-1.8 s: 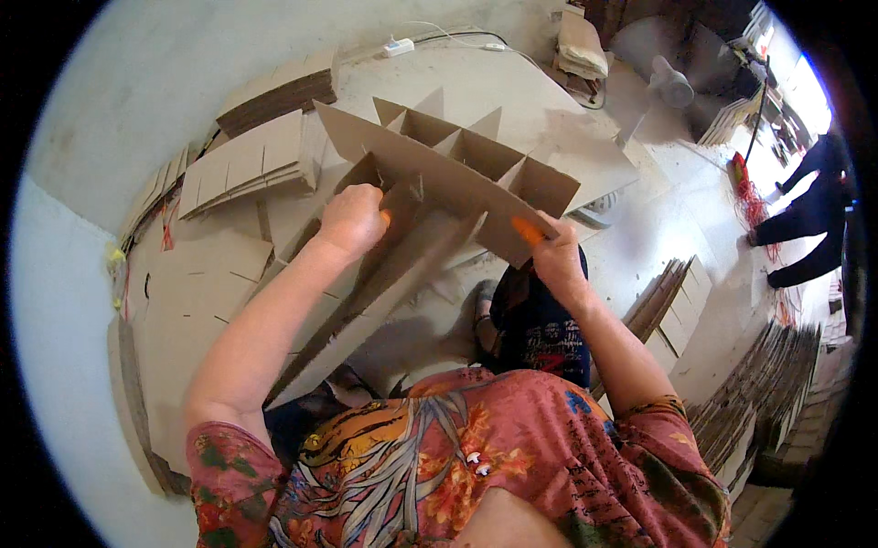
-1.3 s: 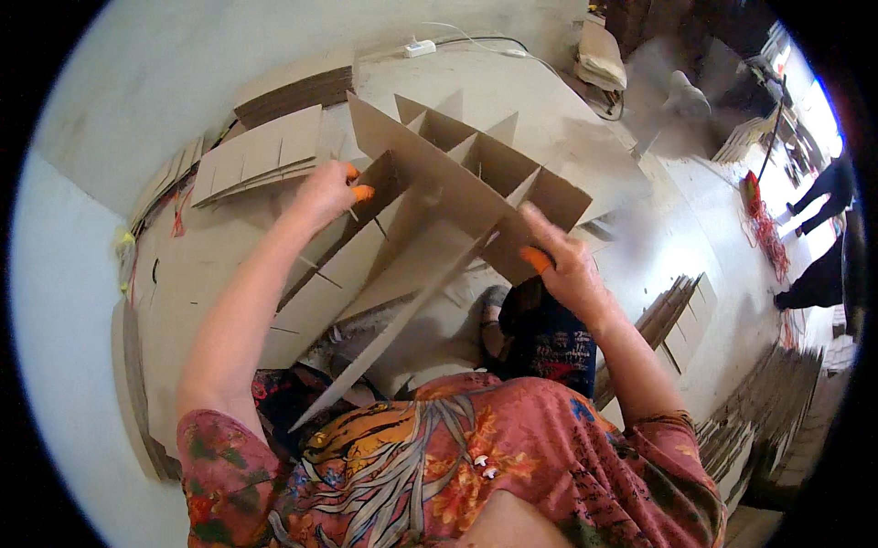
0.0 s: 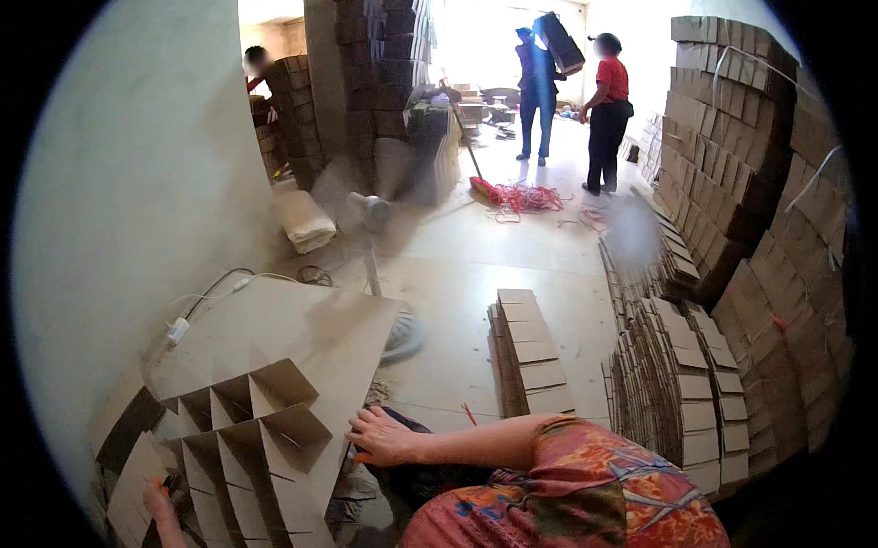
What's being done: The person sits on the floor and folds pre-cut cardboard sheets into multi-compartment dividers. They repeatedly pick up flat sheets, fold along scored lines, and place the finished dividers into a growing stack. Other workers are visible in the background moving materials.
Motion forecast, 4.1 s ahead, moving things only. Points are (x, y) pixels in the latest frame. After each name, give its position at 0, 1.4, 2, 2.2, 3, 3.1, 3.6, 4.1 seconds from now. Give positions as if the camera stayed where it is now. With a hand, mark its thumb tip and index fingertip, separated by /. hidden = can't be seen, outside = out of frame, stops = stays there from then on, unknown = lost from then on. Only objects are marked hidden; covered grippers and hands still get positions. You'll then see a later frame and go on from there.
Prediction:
left hand: (155, 478)/(159, 485) outside/(202, 544) outside/(206, 540) outside/(206, 543) outside outside outside outside

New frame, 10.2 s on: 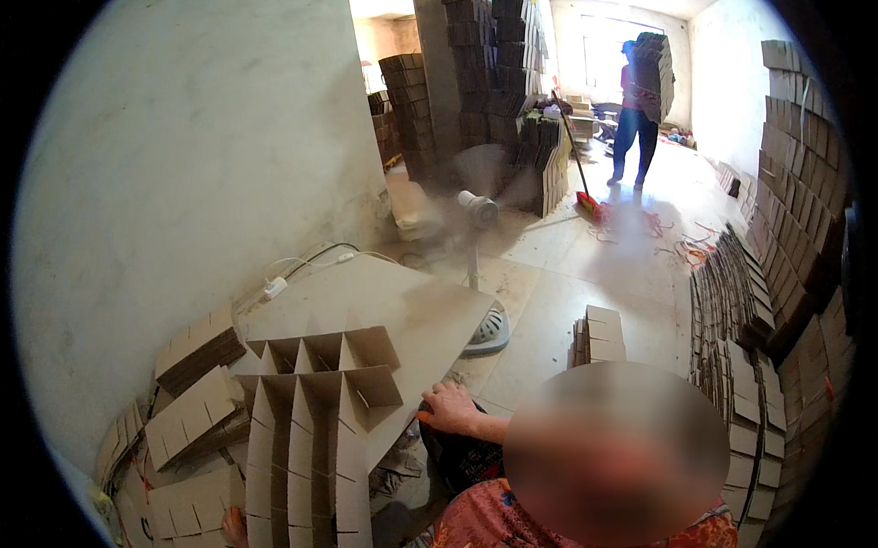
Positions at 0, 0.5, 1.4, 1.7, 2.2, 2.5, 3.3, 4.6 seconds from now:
short slotted cardboard strip: hidden hidden hidden hidden hidden hidden (275, 363) (306, 419)
left hand: (239, 513)/(248, 507) (240, 514)/(250, 507) (238, 510)/(244, 499) (240, 508)/(243, 497) (243, 511)/(242, 498) (230, 516)/(224, 504) (257, 443)/(237, 416) (305, 452)/(299, 448)
right hand: (421, 415)/(429, 400) (418, 414)/(429, 402) (420, 415)/(429, 400) (420, 414)/(429, 399) (420, 414)/(428, 398) (420, 409)/(427, 396) (367, 373)/(357, 361) (395, 419)/(356, 407)

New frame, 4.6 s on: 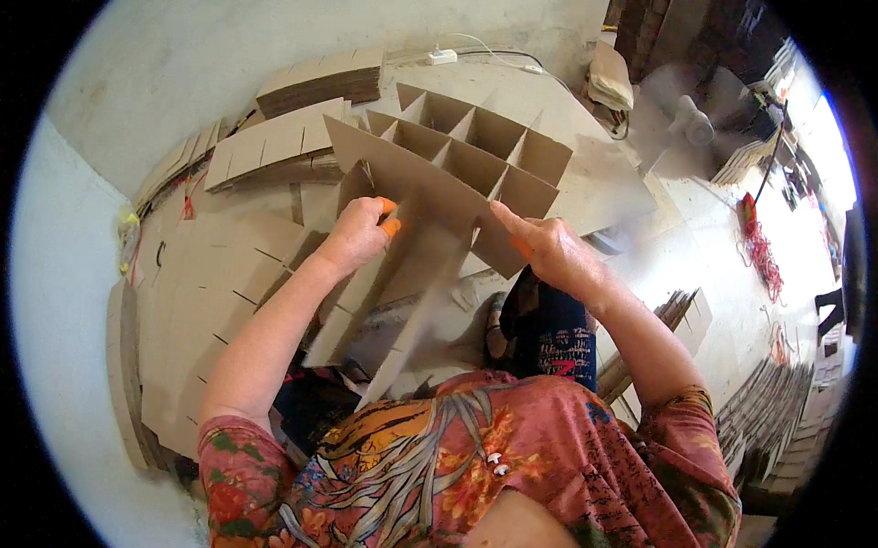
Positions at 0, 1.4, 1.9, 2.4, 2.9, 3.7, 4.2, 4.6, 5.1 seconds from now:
cardboard grid divider: (432, 212) (420, 173) (427, 182) (440, 179) (445, 168) (422, 166) stops
short slotted cardboard strip: (428, 189) (460, 150) stops
short slotted cardboard strip: (281, 141) (292, 117) (417, 164) (425, 189) (424, 209) (438, 184) stops
short slotted cardboard strip: hidden hidden (274, 136) (274, 136) (274, 136) (289, 111) (418, 123) (397, 195) (393, 216)
left hand: (400, 224)/(395, 217) (320, 132)/(325, 114) (317, 124)/(306, 105) (340, 154)/(326, 145) (375, 198)/(374, 192) (304, 127)/(304, 115) (327, 297)/(323, 275) (330, 309)/(330, 297) (331, 304)/(329, 294)
right hand: (527, 246)/(498, 207) (489, 172)/(496, 145) (508, 203)/(500, 189) (512, 233)/(519, 194) (509, 242)/(478, 210) (481, 201)/(496, 159) (545, 203)/(532, 187) (504, 243)/(498, 230) (492, 266)/(483, 253)

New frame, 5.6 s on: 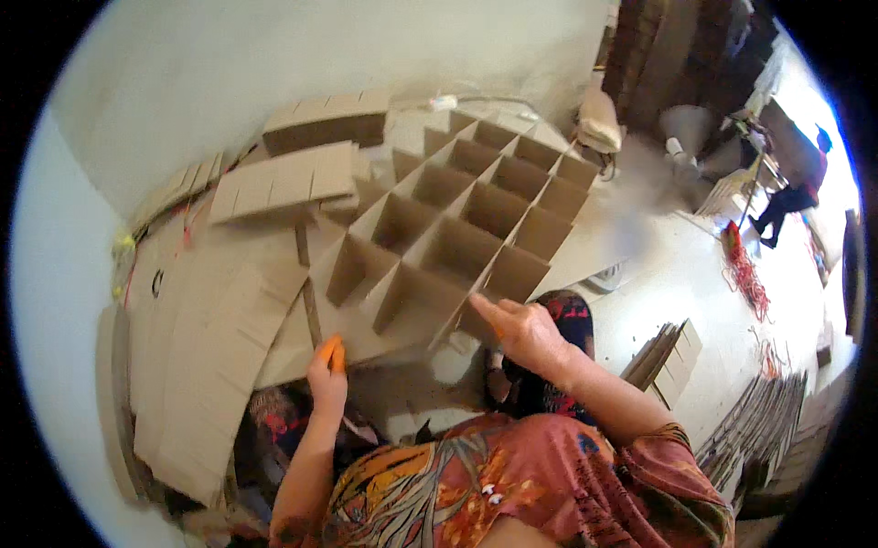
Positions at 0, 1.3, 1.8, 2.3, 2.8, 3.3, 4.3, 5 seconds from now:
cardboard grid divider: (460, 219) (723, 250) (725, 365) (654, 399) (673, 366) stops
short slotted cardboard strip: (284, 181) (284, 181) (284, 181) (284, 181) (284, 181) (279, 181) (452, 274) (440, 281)
left hand: (339, 348)/(338, 337) (424, 379)/(427, 368) (415, 389)/(417, 385) (420, 402)/(419, 397) (377, 323)/(373, 317) (321, 198)/(321, 185) (398, 354)/(388, 324) (261, 324)/(256, 324)
right hand: (494, 330)/(477, 295) (687, 295)/(704, 256) (680, 406)/(696, 393) (609, 421)/(621, 415) (588, 336)/(593, 319) (510, 348)/(506, 336) (517, 329)/(513, 323) (510, 343)/(504, 336)

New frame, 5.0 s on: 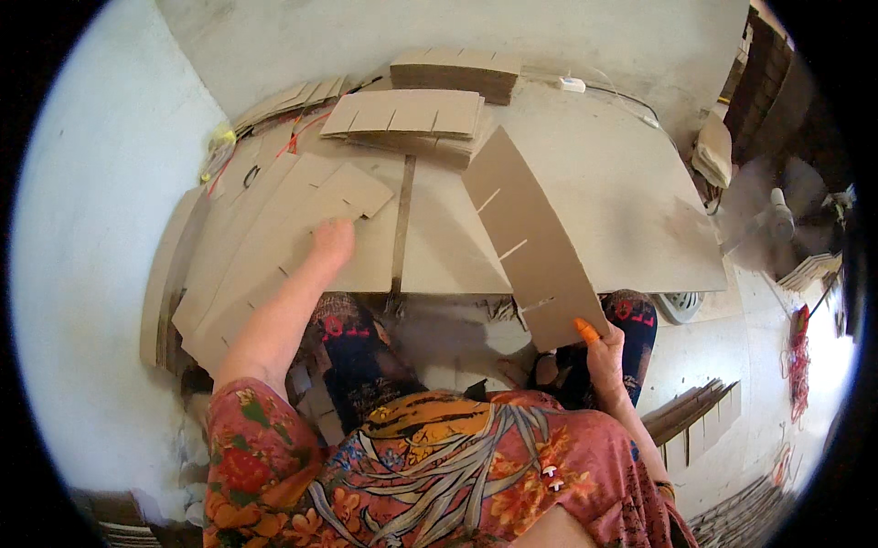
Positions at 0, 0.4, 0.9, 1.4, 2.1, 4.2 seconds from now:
short slotted cardboard strip: (532, 240) (506, 186) (506, 210) (500, 225) (488, 193) (570, 189)
long slotted cardboard strip: (281, 260) (313, 290) (546, 289) (474, 315) (498, 310) (536, 225)
long slotted cardboard strip: hidden hidden (310, 245) (278, 259) (410, 294) (512, 216)
long slotted cardboard strip: hidden hidden hidden hidden (287, 237) (435, 240)
left hand: (346, 234)/(341, 233) (382, 206)/(378, 204) (526, 269)/(519, 266) (357, 236)/(344, 225) (462, 225)/(453, 225) (441, 145)/(428, 135)
right hand: (578, 323)/(574, 315) (572, 293)/(569, 283) (583, 271)/(582, 273) (539, 243)/(545, 222) (553, 262)/(539, 215) (605, 218)/(586, 179)

